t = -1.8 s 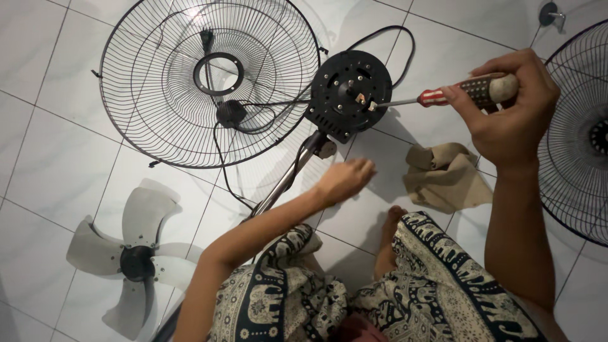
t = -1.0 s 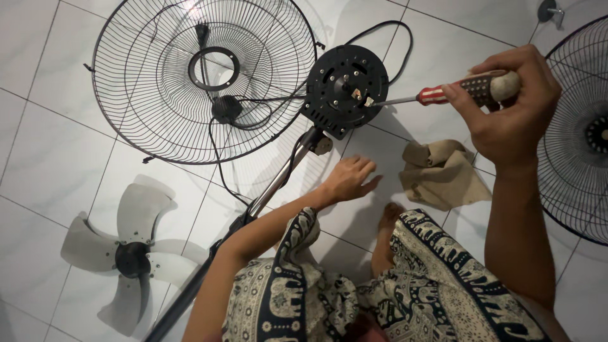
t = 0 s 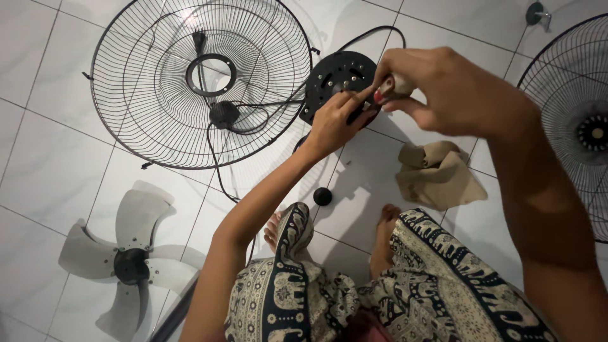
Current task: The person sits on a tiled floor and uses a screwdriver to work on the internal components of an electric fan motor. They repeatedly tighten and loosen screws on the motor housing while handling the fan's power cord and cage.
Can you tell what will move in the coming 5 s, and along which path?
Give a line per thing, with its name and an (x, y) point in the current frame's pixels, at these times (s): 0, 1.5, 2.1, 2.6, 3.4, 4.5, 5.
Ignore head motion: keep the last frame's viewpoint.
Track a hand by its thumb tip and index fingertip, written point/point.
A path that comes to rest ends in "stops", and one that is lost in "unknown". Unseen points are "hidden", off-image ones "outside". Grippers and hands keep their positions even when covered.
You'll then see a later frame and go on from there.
screwdriver with red and white handle: (388, 90) (401, 76) (415, 67) (425, 75) (410, 70) (399, 42) (392, 70)
left hand: (370, 116)/(369, 89) (372, 105)/(375, 100) (373, 103)/(378, 95) (376, 102)/(378, 95) (379, 106)/(379, 98) (368, 96)/(376, 93) (374, 105)/(380, 99)
right hand: (386, 108)/(380, 83) (370, 97)/(395, 57) (403, 93)/(402, 58) (392, 98)/(411, 90) (395, 83)/(391, 83) (394, 38)/(387, 23) (403, 33)/(379, 80)

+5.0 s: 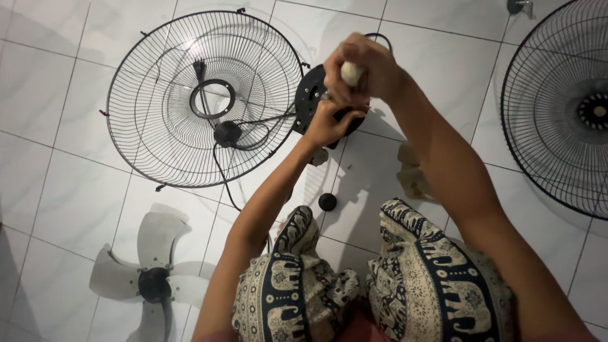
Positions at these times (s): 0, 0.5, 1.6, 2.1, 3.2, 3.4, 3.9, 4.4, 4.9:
screwdriver with red and white handle: (352, 78) (353, 56) (357, 67) (361, 64) (362, 55) (357, 53) (366, 48) (368, 58) (432, 49)
left hand: (359, 112)/(363, 106) (355, 105)/(362, 104) (357, 109)/(360, 98) (359, 111)/(357, 103) (363, 112)/(345, 107) (365, 112)/(345, 107) (357, 118)/(354, 96) stops
right hand: (352, 45)/(345, 88) (339, 56)/(354, 25) (356, 75)/(348, 39) (345, 85)/(347, 29) (349, 73)/(363, 30) (347, 62)/(360, 26) (363, 53)/(367, 23) (370, 60)/(375, 30) (439, 22)/(453, 11)

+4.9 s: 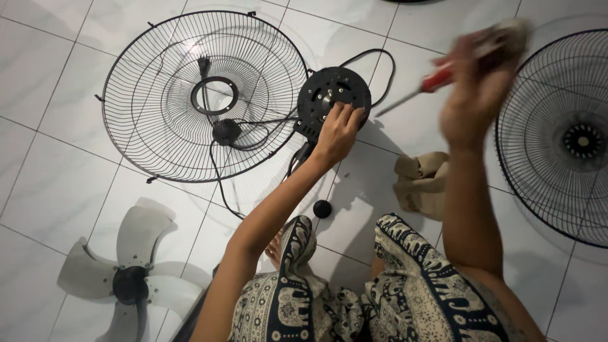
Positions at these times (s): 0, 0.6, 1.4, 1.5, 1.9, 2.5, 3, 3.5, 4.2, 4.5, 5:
screwdriver with red and white handle: (451, 70) (491, 87) (468, 98) (475, 94) (440, 68) (395, 42) (415, 39) (409, 29) (357, 56) (349, 44) (376, 47)
left hand: (359, 120)/(360, 108) (367, 100)/(355, 109) (340, 172)/(334, 169) (341, 172)/(336, 170) (327, 168)/(326, 164) (335, 128)/(334, 82) (330, 128)/(331, 82) (330, 127)/(332, 82) (338, 116)/(344, 81) (357, 70)/(356, 62) (366, 63)/(374, 50)
right hand: (463, 46)/(476, 37) (505, 48)/(516, 49) (482, 75)/(508, 55) (488, 77)/(519, 50) (497, 47)/(468, 44) (456, 16)/(409, 22) (486, 18)/(431, 26) outside/(419, 10) (347, 41)/(357, 29) (330, 40)/(359, 20) (385, 55)/(368, 51)

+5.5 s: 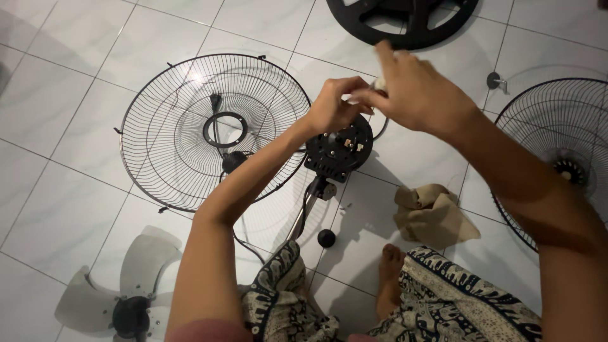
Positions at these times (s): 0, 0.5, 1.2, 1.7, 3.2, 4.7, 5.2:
screwdriver with red and white handle: (378, 87) (365, 97) (370, 80) (379, 89) (357, 81) (367, 83) (362, 92)
left hand: (360, 104)/(369, 95) (365, 117)/(372, 97) (367, 98)/(372, 89) (379, 125)/(390, 112) (359, 104)/(354, 97) (372, 98)/(377, 84) (365, 99)/(372, 95)
right hand: (363, 102)/(377, 59) (360, 120)/(356, 99) (357, 100)/(378, 80) (390, 100)/(374, 89) (369, 94)/(349, 78) (365, 91)/(394, 73) (382, 87)/(360, 88)

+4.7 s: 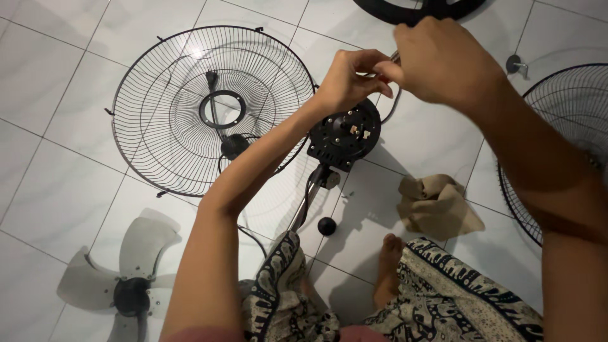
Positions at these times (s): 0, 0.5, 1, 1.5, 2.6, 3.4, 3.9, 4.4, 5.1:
screwdriver with red and white handle: (384, 66) (376, 77) (381, 77) (383, 78) (387, 70) (376, 70) (380, 62) (380, 89) (457, 98)
left hand: (387, 83)/(394, 68) (379, 84)/(388, 79) (393, 91)/(382, 79) (386, 91)/(392, 85) (386, 90)/(383, 80) (386, 92)/(386, 72) (386, 81)/(370, 71) (357, 117)/(362, 102) (355, 111)/(363, 105)
right hand: (381, 76)/(414, 56) (400, 72)/(375, 72) (381, 74)/(402, 57) (389, 96)/(377, 81) (399, 78)/(378, 72) (378, 80)/(380, 66) (386, 79)/(382, 37) (409, 84)/(393, 91) (487, 105)/(495, 101)

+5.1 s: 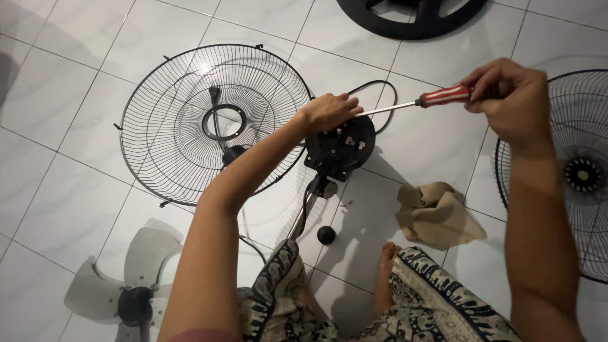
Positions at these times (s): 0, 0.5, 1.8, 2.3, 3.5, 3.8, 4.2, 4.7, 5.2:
screwdriver with red and white handle: (439, 97) (454, 83) (351, 98) (349, 97) (346, 95) (320, 103) (298, 110) (296, 98) (297, 88)
left hand: (347, 115)/(353, 108) (342, 99)/(332, 113) (311, 139)/(304, 118) (313, 141)/(311, 117) (314, 140)/(312, 115) (313, 139)/(309, 114) (313, 138)/(310, 116) (308, 109)/(309, 105) (308, 108)/(304, 102)
right hand: (469, 103)/(475, 98) (495, 91)/(500, 83) (357, 89)/(369, 78) (358, 83)/(370, 76) (350, 83)/(361, 72) (334, 107)/(325, 92) (316, 100)/(324, 100) (300, 105)/(275, 81) (282, 89)/(303, 57)

